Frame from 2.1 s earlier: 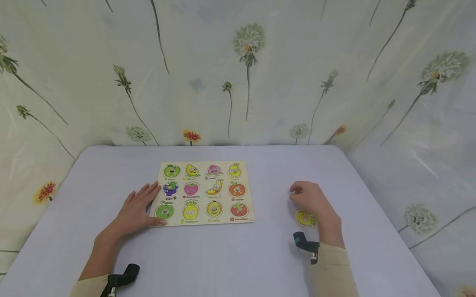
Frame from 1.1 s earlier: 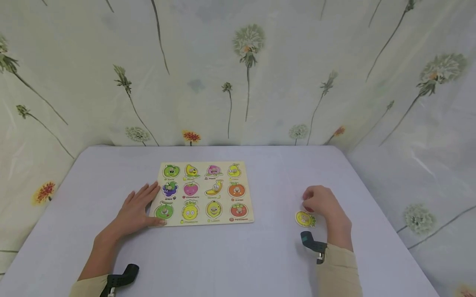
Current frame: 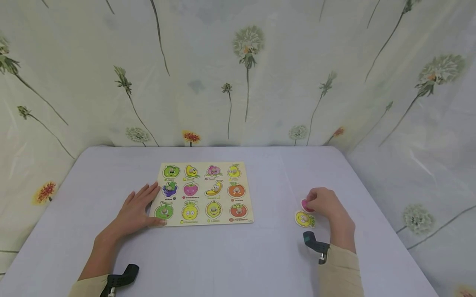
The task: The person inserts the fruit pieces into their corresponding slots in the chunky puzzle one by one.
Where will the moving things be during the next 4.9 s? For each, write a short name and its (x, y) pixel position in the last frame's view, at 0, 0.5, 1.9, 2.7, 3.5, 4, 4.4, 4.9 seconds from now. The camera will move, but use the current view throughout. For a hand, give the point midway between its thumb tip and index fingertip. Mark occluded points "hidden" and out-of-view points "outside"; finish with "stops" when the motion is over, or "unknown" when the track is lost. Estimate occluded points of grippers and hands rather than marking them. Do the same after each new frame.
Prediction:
pink strawberry puzzle piece: (307, 205) (305, 203) (293, 202) (279, 199) (269, 199) (260, 197) (253, 194) (243, 191)
right hand: (314, 203) (313, 201) (298, 199) (286, 197) (276, 196) (269, 195) (261, 193) (252, 190)

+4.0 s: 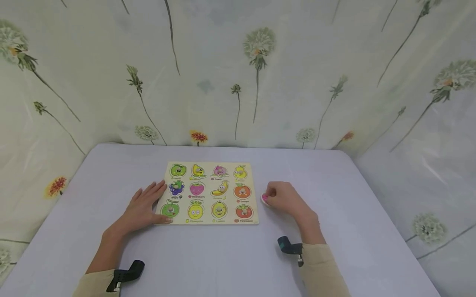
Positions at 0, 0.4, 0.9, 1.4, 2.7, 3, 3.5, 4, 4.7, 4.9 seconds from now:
pink strawberry puzzle piece: (266, 199) (259, 195) (249, 192) (242, 191) (215, 190) (211, 190) (206, 190) (203, 190) (196, 189) (195, 188)
right hand: (275, 197) (267, 195) (258, 192) (252, 190) (224, 188) (220, 188) (216, 189) (213, 189) (206, 186) (205, 186)

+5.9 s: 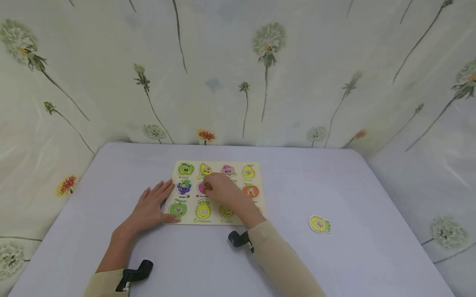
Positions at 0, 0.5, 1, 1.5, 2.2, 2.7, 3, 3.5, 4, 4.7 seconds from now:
right hand: (215, 188) (221, 187) (227, 188) (234, 192) (248, 196) (255, 199) (258, 201) (268, 203) (277, 206) (296, 210)

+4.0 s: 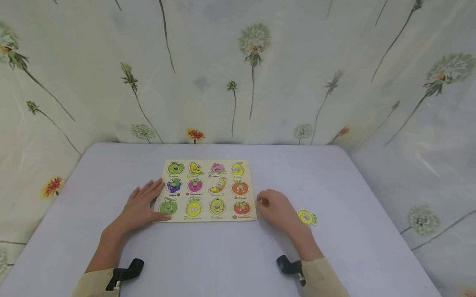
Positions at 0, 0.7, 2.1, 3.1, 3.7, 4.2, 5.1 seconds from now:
yellow pineapple puzzle piece: (306, 217) (306, 217) (304, 217) (300, 214) (291, 211) (281, 210) (263, 208)
right hand: (266, 201) (284, 205) (312, 212) (310, 211) (301, 207) (290, 205) (272, 203)

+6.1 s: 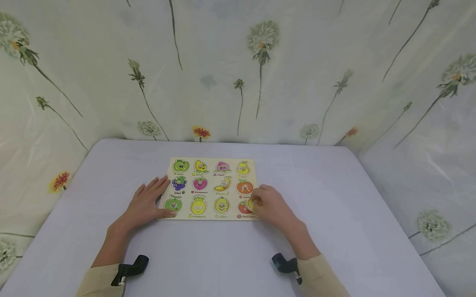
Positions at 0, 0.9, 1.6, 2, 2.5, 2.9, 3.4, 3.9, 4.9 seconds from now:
yellow pineapple puzzle piece: (253, 205) (235, 204) (220, 206) (209, 206) (201, 206) stops
right hand: (262, 202) (246, 200) (230, 202) (219, 202) (212, 202) (209, 200) (207, 200) (207, 201) (230, 194)

